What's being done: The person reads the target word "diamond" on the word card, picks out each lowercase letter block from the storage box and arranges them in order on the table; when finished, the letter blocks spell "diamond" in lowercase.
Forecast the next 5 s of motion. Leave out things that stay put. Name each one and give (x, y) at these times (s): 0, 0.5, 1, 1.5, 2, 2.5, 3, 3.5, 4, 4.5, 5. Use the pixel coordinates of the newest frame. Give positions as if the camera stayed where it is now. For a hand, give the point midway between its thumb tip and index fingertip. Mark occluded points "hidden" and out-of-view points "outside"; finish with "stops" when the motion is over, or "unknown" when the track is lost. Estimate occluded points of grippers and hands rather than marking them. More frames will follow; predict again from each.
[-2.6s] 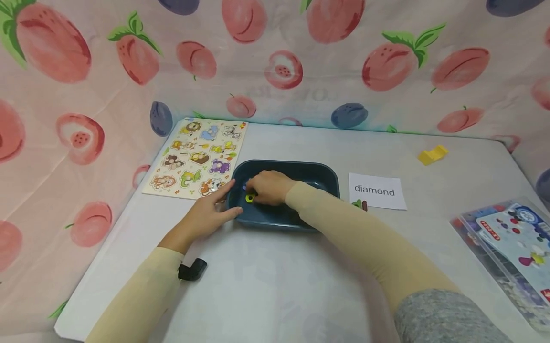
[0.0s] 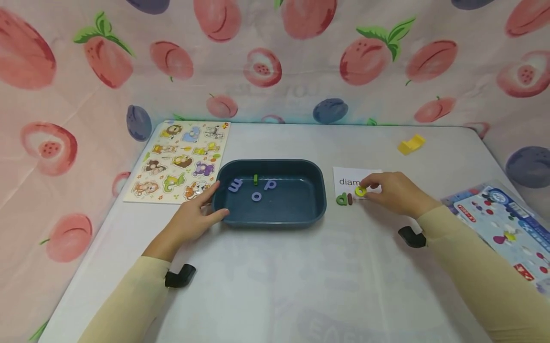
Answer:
right hand: (362, 191) (362, 197) (361, 199) (361, 200) (360, 199) (360, 199) (360, 200) (360, 198) (357, 180) (316, 178) (275, 193)

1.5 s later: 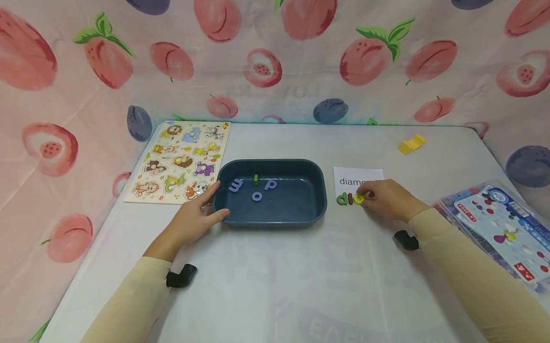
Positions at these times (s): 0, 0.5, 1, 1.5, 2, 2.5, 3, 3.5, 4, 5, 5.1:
right hand: (361, 199) (361, 199) (360, 199) (360, 200) (360, 197) (357, 180) (316, 178) (275, 193) (251, 195) (235, 195) (235, 195)

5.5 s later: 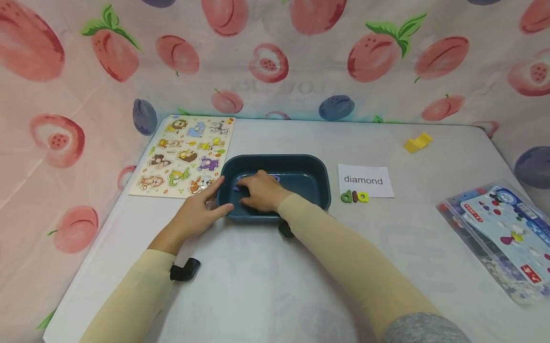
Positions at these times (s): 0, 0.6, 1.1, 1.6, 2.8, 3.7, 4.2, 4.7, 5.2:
purple letter m block: (242, 185) (245, 193) (245, 195) (243, 195) (251, 189) (313, 172) (357, 178) (375, 187) (379, 195)
right hand: (240, 192) (242, 191) (242, 193) (243, 194) (255, 189) (320, 171) (362, 178) (378, 186) (385, 193)

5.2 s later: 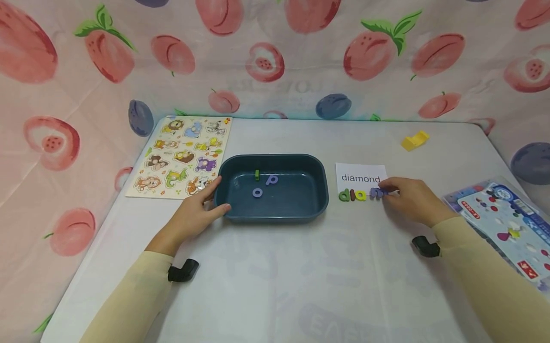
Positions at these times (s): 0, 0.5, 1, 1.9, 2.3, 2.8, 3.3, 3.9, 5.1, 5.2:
right hand: (382, 191) (380, 196) (378, 196) (363, 193) (361, 194) (363, 195) (362, 194) (356, 171) (273, 186) (269, 187)

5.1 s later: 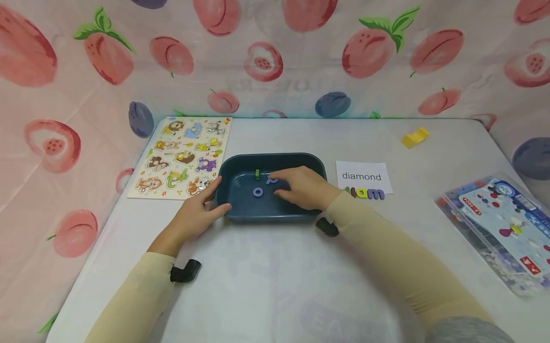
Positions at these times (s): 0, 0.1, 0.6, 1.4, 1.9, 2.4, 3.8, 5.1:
purple letter o block: (258, 191) (258, 191) (258, 192) (261, 195) (262, 198) (264, 193) (362, 176) (390, 192)
right hand: (273, 185) (269, 187) (259, 193) (262, 195) (262, 197) (264, 193) (363, 177) (390, 193)

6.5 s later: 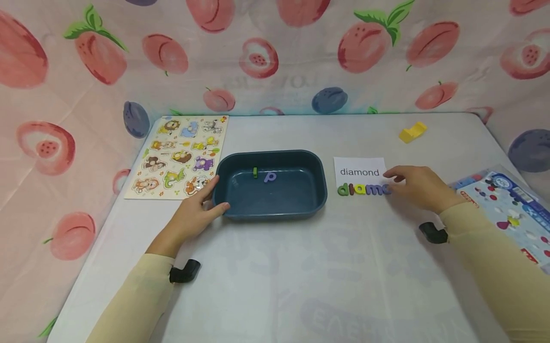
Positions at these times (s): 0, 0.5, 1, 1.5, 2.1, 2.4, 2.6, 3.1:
right hand: (386, 183) (387, 189) (387, 189) (388, 186) (365, 172) (332, 172) (308, 173) (274, 176)

